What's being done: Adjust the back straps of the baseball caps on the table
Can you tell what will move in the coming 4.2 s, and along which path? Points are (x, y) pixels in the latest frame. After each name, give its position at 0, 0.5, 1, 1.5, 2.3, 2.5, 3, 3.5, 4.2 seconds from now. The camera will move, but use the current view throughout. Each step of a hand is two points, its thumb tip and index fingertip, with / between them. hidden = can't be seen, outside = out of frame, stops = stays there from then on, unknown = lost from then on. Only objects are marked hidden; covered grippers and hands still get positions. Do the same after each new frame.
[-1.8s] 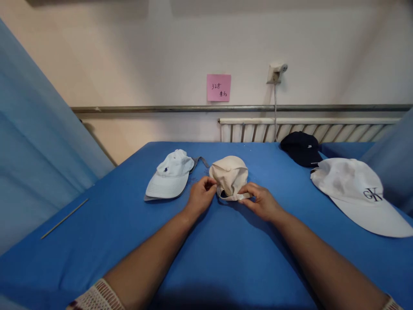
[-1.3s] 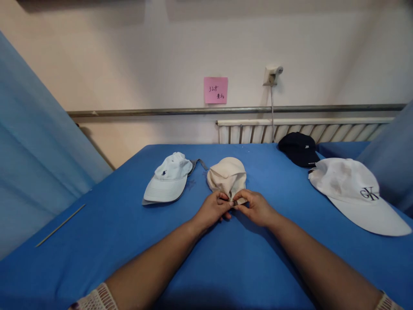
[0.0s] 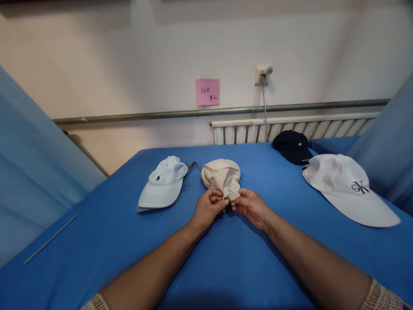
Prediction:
left hand: (231, 201)/(222, 197) (228, 198)/(221, 198) (230, 206)/(228, 203) (230, 209)/(229, 207) (230, 204)/(227, 200) (227, 196)/(223, 199) (225, 200)/(224, 196) (222, 192)/(219, 193) (215, 188)/(216, 195)
right hand: (231, 201)/(233, 196) (233, 199)/(236, 194) (232, 196)/(235, 198) (231, 199)/(234, 202) (235, 193)/(237, 195) (236, 192)/(237, 193) (233, 196)/(234, 198) stops

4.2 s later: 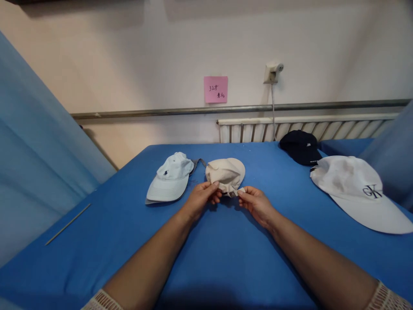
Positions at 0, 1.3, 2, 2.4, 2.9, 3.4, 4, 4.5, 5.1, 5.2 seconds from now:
left hand: (221, 184)/(221, 191) (235, 194)/(231, 202) (234, 194)/(233, 199) (235, 195)/(232, 202) (235, 195)/(232, 202) (235, 193)/(232, 201) (235, 193)/(235, 203) (230, 193)/(227, 192) (233, 201)/(237, 189) (230, 196)/(234, 187)
right hand: (238, 192)/(240, 195) (238, 190)/(239, 196) (236, 194)/(240, 194) (236, 191)/(240, 197) (236, 190)/(239, 197) (237, 190)/(239, 196) (243, 184)/(238, 196) (243, 188)/(244, 188) stops

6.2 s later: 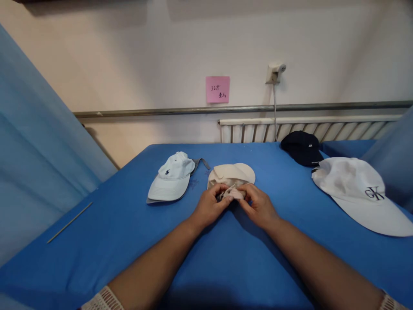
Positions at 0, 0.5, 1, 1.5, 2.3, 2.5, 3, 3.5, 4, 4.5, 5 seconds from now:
left hand: (232, 198)/(231, 191) (226, 200)/(229, 199) (230, 205)/(234, 194) (233, 201)/(238, 198) (241, 206)/(239, 201) (241, 208)/(237, 206) (236, 199)/(231, 201) (240, 200)/(233, 200) (239, 200)/(234, 196) (237, 197)/(232, 201) (239, 199)/(233, 203)
right hand: (240, 199)/(236, 192) (239, 196)/(236, 193) (239, 200)/(235, 199) (237, 196)/(239, 201) (241, 193)/(243, 197) (239, 195)/(241, 199) (238, 194)/(240, 197) stops

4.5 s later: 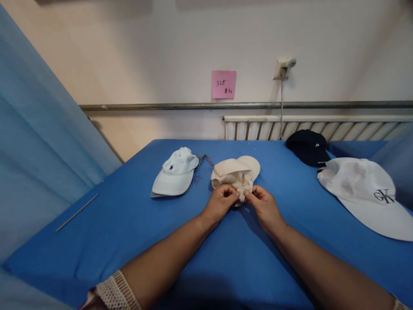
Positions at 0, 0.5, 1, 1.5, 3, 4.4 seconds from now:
left hand: (241, 194)/(235, 198) (244, 195)/(237, 199) (237, 199)/(233, 201) (240, 197)/(234, 202) (241, 196)/(238, 200) (245, 201)/(246, 192)

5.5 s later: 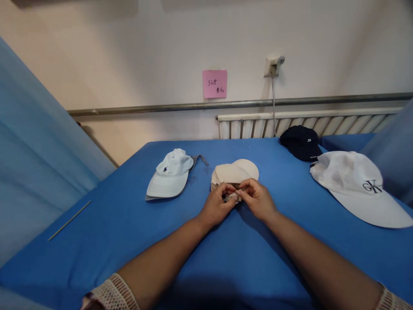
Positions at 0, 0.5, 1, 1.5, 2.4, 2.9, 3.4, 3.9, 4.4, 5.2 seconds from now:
beige baseball cap: (235, 177) (233, 176) (233, 176) (232, 177) (233, 176) (231, 176) (232, 177) (231, 177) (233, 179) (235, 185)
left hand: (239, 198)/(236, 194) (236, 193)/(232, 195) (235, 193)/(234, 195) (233, 192)/(231, 193) (234, 197)/(233, 194) (226, 189)/(227, 186) (234, 200)/(233, 194) (226, 196)/(229, 196) (233, 203)/(238, 204) (230, 216)/(230, 216)
right hand: (237, 191)/(239, 190) (235, 195)/(237, 198) (234, 194)/(240, 197) (239, 189)/(243, 191) (239, 193)/(238, 191) (243, 197)/(239, 196) (239, 196)/(239, 196) (239, 197)/(242, 197) (254, 190)/(249, 186) (244, 211)/(237, 210)

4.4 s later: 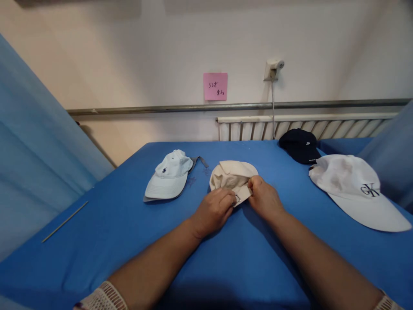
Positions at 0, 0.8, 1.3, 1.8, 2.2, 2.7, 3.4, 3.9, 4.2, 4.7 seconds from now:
beige baseball cap: (233, 181) (235, 187) (234, 188) (234, 188) (234, 192) (234, 193) (232, 194) (232, 201) (232, 201) (224, 192)
left hand: (233, 205)/(237, 206) (229, 219)/(229, 218) (224, 208)/(227, 209) (222, 197)/(221, 197) (225, 191)/(222, 196) (218, 187)/(219, 186) (212, 184)/(213, 187) (211, 193)/(218, 187) (210, 197)/(216, 194) (200, 179)/(203, 178)
right hand: (254, 193)/(249, 188) (243, 214)/(236, 212) (243, 222)/(241, 216) (243, 222)/(243, 218) (233, 214)/(239, 212) (233, 204)/(241, 208) (233, 203)/(242, 207) (258, 189)/(257, 191) (255, 190)/(250, 185) (246, 191)/(245, 186)

